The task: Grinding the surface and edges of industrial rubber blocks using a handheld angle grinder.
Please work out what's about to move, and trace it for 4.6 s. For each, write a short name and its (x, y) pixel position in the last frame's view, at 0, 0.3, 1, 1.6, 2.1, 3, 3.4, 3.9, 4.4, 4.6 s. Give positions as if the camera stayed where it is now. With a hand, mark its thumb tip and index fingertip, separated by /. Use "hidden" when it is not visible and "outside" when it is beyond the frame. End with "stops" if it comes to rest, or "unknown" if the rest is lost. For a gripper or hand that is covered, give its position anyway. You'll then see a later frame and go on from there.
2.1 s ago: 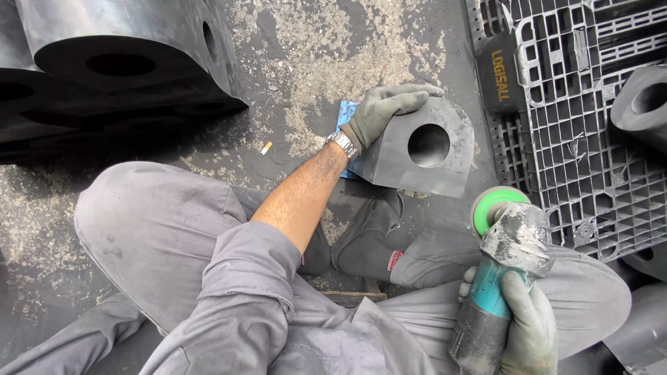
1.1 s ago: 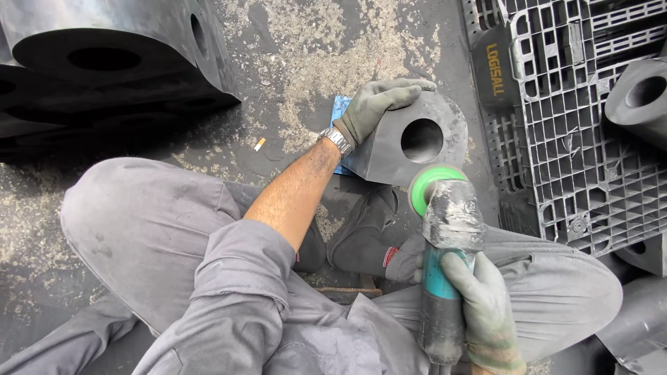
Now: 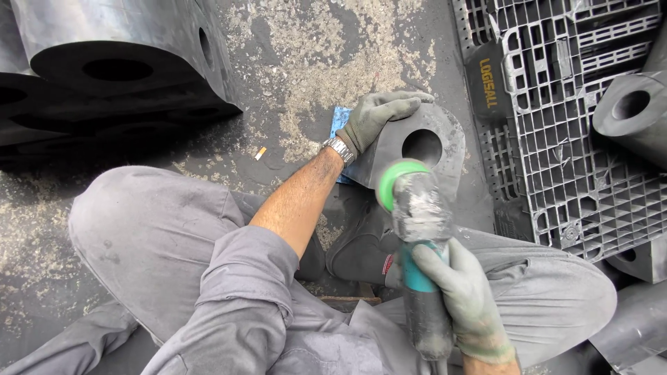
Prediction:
teal angle grinder with green disc: (422, 252) (446, 255) (535, 272) (497, 291) (457, 298) (417, 284) (447, 294) (459, 292) (460, 288) (437, 274)
dark D-shaped rubber block with a hole: (411, 148) (412, 147) (415, 154) (410, 176) (408, 176) (406, 173) (406, 174) (407, 175) (407, 177) (408, 171)
left hand: (415, 104)/(428, 99) (416, 106)/(429, 101) (419, 126)/(402, 104) (413, 163)/(447, 137) (435, 131)/(423, 127) (430, 123)/(421, 126) stops
right hand: (424, 247)/(413, 242) (448, 247)/(434, 246) (567, 282)/(521, 241) (516, 298)/(486, 268) (465, 308)/(445, 280) (420, 299)/(411, 276) (447, 301)/(435, 280) (458, 296)/(444, 277) (462, 291)/(445, 271) (444, 284)/(429, 264)

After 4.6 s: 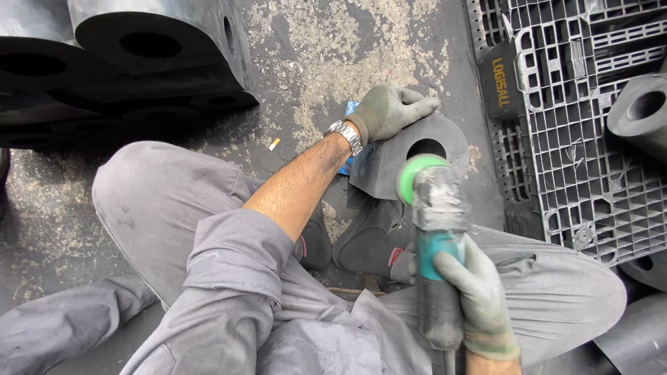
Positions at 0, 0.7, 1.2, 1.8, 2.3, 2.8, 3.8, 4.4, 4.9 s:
teal angle grinder with green disc: (438, 248) (482, 267) (448, 263) (419, 247) (410, 243) (411, 235) (475, 253) (438, 275) (449, 269)
dark D-shaped rubber block with a hole: (413, 155) (411, 154) (407, 149) (399, 149) (399, 147) (396, 141) (408, 152) (392, 167) (395, 165)
left hand: (435, 108)/(424, 111) (406, 152)/(403, 90) (408, 150)/(427, 89) (422, 147)/(425, 86) (420, 114)/(424, 89) (418, 109)/(425, 87) (420, 145)/(402, 96) (397, 156)/(428, 117) (399, 155)/(431, 118)
right hand: (444, 254)/(430, 240) (490, 258)/(469, 249) (445, 255)/(431, 252) (417, 247)/(408, 246) (408, 243)/(402, 236) (409, 232)/(400, 233) (483, 245)/(461, 239) (433, 269)/(420, 270) (445, 262)/(430, 261)

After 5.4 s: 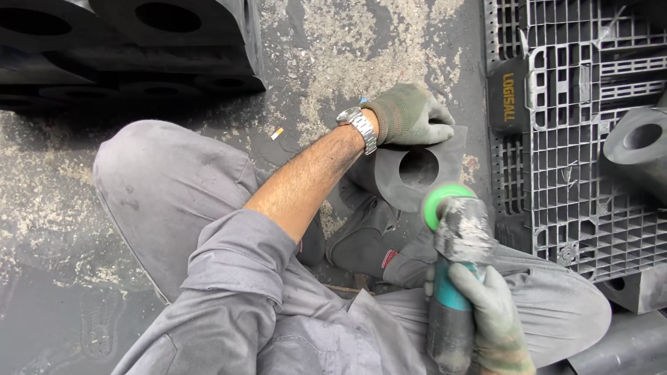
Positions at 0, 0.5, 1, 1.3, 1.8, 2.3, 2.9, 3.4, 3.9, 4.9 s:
teal angle grinder with green disc: (455, 273) (459, 265) (438, 269) (437, 258) (426, 227) (430, 216) (467, 280) (434, 276) (470, 280) (476, 274)
dark D-shaped rubber block with a hole: (413, 167) (413, 164) (412, 164) (411, 162) (408, 154) (408, 154) (421, 164) (422, 162) (412, 171) (409, 164)
left hand: (449, 133)/(450, 125) (452, 128)/(449, 124) (457, 112)/(451, 122) (459, 90)/(451, 116) (403, 18)/(423, 44) (370, 3)/(395, 28) (417, 132)/(378, 97) (415, 158)/(383, 99) (414, 162)/(435, 96) (413, 161)/(442, 99)
right hand: (454, 266)/(438, 265) (461, 256)/(444, 251) (439, 263)/(423, 258) (436, 251)/(420, 250) (427, 220)/(412, 220) (429, 204)/(416, 207) (469, 272)/(451, 265) (432, 272)/(421, 269) (473, 277)/(457, 267) (472, 270)/(456, 262)

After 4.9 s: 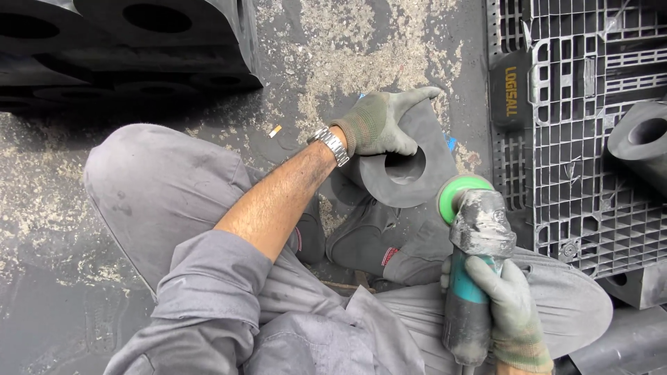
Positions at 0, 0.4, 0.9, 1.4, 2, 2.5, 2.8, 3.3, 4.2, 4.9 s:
teal angle grinder with green disc: (472, 267) (443, 264) (419, 255) (401, 246) (404, 231) (429, 263) (469, 251) (450, 259) (516, 256) (450, 293)
dark D-shaped rubber block with a hole: (403, 156) (403, 157) (401, 154) (395, 151) (392, 148) (393, 152) (390, 153) (391, 155) (403, 155) (418, 155)
left hand: (407, 153)/(436, 89) (417, 153)/(434, 88) (422, 110)/(437, 94) (418, 111)/(433, 98) (418, 113)/(433, 102) (418, 111)/(433, 100) (418, 111)/(433, 100) (416, 112)/(430, 101) (423, 113)/(433, 98) (420, 148)/(460, 120)
right hand: (468, 262)/(452, 255) (441, 265)/(430, 257) (415, 257)/(408, 249) (395, 251)/(391, 238) (398, 232)/(395, 228) (428, 262)/(418, 256) (472, 242)/(450, 239) (449, 252)/(435, 241) (538, 247)/(501, 229) (462, 288)/(431, 281)

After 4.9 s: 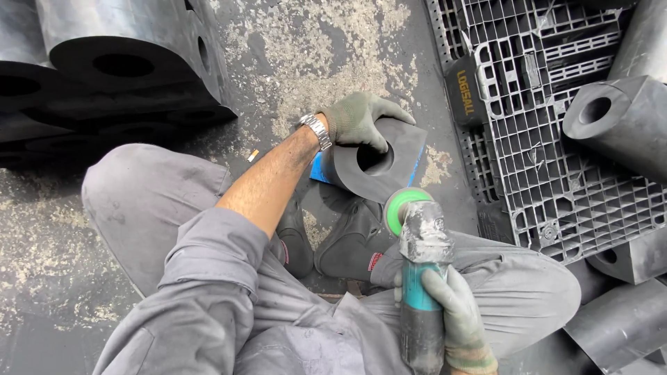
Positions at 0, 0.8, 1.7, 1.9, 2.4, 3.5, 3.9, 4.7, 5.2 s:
teal angle grinder with green disc: (422, 277) (412, 288) (497, 273) (502, 271) (495, 272) (502, 280) (479, 259) (325, 162) (330, 160)
dark D-shaped rubber block with a hole: (377, 156) (376, 154) (399, 169) (401, 166) (413, 147) (379, 125) (372, 158) (375, 153) (374, 146)
left hand: (378, 150)/(410, 121) (382, 144)/(406, 116) (448, 143)/(445, 111) (415, 133)/(402, 101) (441, 162)/(404, 135) (379, 85)/(341, 79) (325, 139)/(323, 148) (313, 159)/(327, 161) (320, 155)/(325, 156)
right hand: (430, 269)/(406, 270) (422, 286)/(402, 280) (522, 270)/(487, 250) (527, 266)/(492, 247) (524, 264)/(481, 253) (525, 270)/(487, 258) (495, 251)/(466, 240) (317, 149)/(315, 155) (323, 145)/(320, 152)

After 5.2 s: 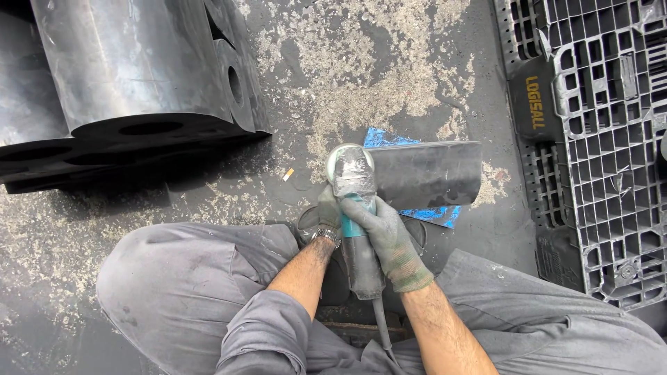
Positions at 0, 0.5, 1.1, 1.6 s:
teal angle grinder with green disc: (356, 217) (488, 201) (603, 307) (567, 290)
dark D-shaped rubber block with a hole: (412, 175) (406, 179) (414, 186) (391, 186)
left hand: (347, 185)/(354, 181) (370, 195)/(354, 181) (367, 177)/(343, 178) (323, 178)/(351, 180)
right hand: (349, 203)/(347, 202) (509, 182)/(481, 180) (644, 311)/(597, 280) (602, 297)/(561, 266)

